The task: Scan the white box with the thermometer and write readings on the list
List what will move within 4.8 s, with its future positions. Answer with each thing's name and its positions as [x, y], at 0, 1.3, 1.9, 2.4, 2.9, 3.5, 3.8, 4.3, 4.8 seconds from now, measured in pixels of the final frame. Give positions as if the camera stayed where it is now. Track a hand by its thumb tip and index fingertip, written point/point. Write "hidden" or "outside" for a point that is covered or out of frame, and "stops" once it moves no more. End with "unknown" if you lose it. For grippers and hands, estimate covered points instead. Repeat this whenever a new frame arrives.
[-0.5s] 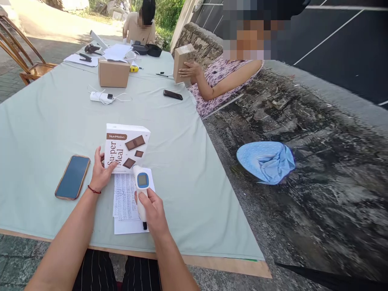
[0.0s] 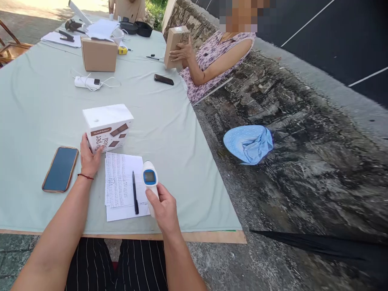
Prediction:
white and blue infrared thermometer: [150, 182] [159, 179] [161, 187] stops
black pen: [135, 192] [135, 192] [138, 195] [155, 214] [153, 209] stops
left hand: [103, 146]/[86, 132] [105, 173]/[106, 166] [106, 173]/[107, 167] [123, 191]/[116, 163] [124, 198]/[118, 165] stops
right hand: [146, 189]/[145, 182] [154, 181]/[162, 174] [140, 189]/[133, 181] [145, 202]/[140, 195] [135, 203]/[132, 203] stops

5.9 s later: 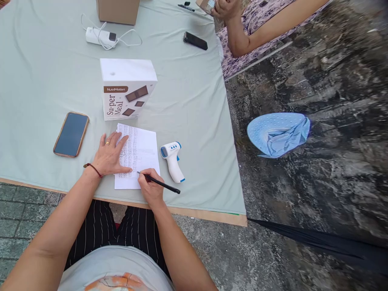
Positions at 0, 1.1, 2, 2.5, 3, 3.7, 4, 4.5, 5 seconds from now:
white Super Meal box: [127, 89] [123, 87] [127, 101] [126, 104] [127, 105] [121, 100] [119, 97] [119, 95] [127, 91]
white and blue infrared thermometer: [172, 161] [172, 161] [149, 121] [143, 112] [142, 112] [141, 121] [143, 136] [150, 156] [159, 169]
black pen: [159, 183] [143, 160] [136, 158] stops
left hand: [130, 171]/[128, 138] [117, 111]/[106, 94] [115, 118]/[112, 112] [117, 123]/[110, 113] [118, 123]/[111, 113] unknown
right hand: [142, 175]/[140, 176] [153, 155]/[140, 146] [145, 128]/[142, 136] [139, 116]/[136, 126] [139, 115]/[136, 122] [137, 125]/[134, 126] [140, 138]/[136, 137] [146, 157]/[140, 156] [155, 168]/[151, 167]

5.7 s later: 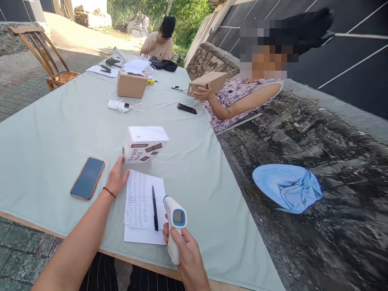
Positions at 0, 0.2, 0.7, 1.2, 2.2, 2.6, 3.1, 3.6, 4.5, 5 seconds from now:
white and blue infrared thermometer: [175, 224] [176, 224] [181, 224] [182, 203] [180, 210] stops
black pen: [155, 209] [155, 209] [155, 209] [155, 209] [156, 196] [163, 228] [179, 250] [179, 250] [191, 247] [181, 244]
left hand: [128, 171]/[124, 155] [128, 170]/[124, 155] [130, 168]/[124, 152] [128, 168]/[123, 153] [126, 170]/[124, 164] [128, 173]/[129, 172] [130, 175]/[131, 174] [134, 179]/[134, 175] [135, 179]/[134, 175] [141, 192]/[139, 175]
right hand: [170, 227]/[166, 227] [170, 226]/[166, 228] [172, 228]/[168, 234] [175, 210]/[183, 204] [156, 202]/[151, 191] [164, 219]/[159, 206] [168, 223]/[167, 219] [166, 221]/[166, 212] [165, 221]/[162, 221] [157, 226]/[155, 225]

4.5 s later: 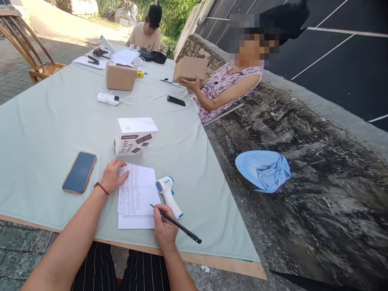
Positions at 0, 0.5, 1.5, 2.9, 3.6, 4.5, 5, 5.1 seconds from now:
black pen: [176, 224] [170, 223] [165, 221] [165, 221] [166, 221] [170, 230] [150, 199] [150, 198]
left hand: [127, 171]/[127, 167] [134, 183]/[132, 167] unknown
right hand: [156, 207]/[154, 208] [149, 212]/[148, 212] [146, 212]/[146, 216] [147, 213]/[147, 217] [148, 213]/[148, 217] [154, 211]/[151, 210] [154, 190]/[142, 182] [154, 184]/[144, 175]

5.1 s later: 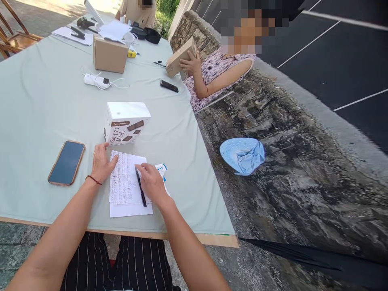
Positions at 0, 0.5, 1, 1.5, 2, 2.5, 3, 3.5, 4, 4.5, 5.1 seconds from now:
white Super Meal box: [127, 123] [125, 123] [122, 138] [123, 141] [123, 140] [123, 140] [124, 140] [124, 134] [125, 127] [132, 129] [132, 129]
white and blue infrared thermometer: [162, 175] [162, 175] [162, 175] [156, 176] [129, 169] [128, 170] [133, 177] [162, 191] [166, 186] [162, 182] [165, 188]
black pen: [141, 188] [140, 187] [140, 187] [140, 187] [140, 187] [140, 187] [140, 187] [140, 187] [140, 187] [140, 187] [147, 194]
left hand: [116, 156]/[110, 145] [116, 153]/[106, 136] [115, 152]/[103, 144] [116, 152]/[105, 136] [117, 155]/[106, 138] [119, 158]/[106, 136] [118, 158]/[110, 139] [115, 151]/[109, 137] [113, 148]/[101, 129] [114, 153]/[107, 157] [129, 187]/[130, 166]
right hand: [144, 174]/[134, 165] [129, 144]/[130, 137] [141, 158]/[144, 151] [152, 180]/[153, 175] [128, 169]/[126, 172] [127, 169]/[126, 171] [128, 180]/[130, 182] [152, 197]/[150, 193] [159, 191]/[159, 184] [158, 186]/[163, 180] [150, 190]/[148, 178]

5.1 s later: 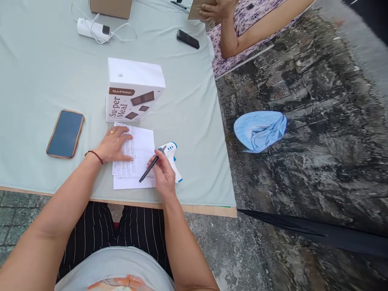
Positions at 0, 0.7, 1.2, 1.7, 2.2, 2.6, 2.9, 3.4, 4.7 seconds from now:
black pen: [150, 167] [164, 187] [160, 186] [159, 186] [159, 186] [159, 186] [161, 186] [163, 186] [142, 159]
left hand: [131, 161]/[132, 140] [130, 174]/[137, 137] [131, 174]/[137, 137] [131, 173]/[137, 137] [131, 174]/[136, 137] [130, 174]/[135, 137] [131, 173]/[137, 137] [130, 174]/[135, 137] [113, 127]/[101, 107]
right hand: [153, 163]/[151, 152] [142, 178]/[140, 177] [139, 178]/[138, 179] [139, 179]/[137, 180] [141, 178]/[138, 179] [140, 178]/[138, 180] [141, 177]/[139, 179] [144, 177]/[142, 179] [144, 131]/[147, 117]

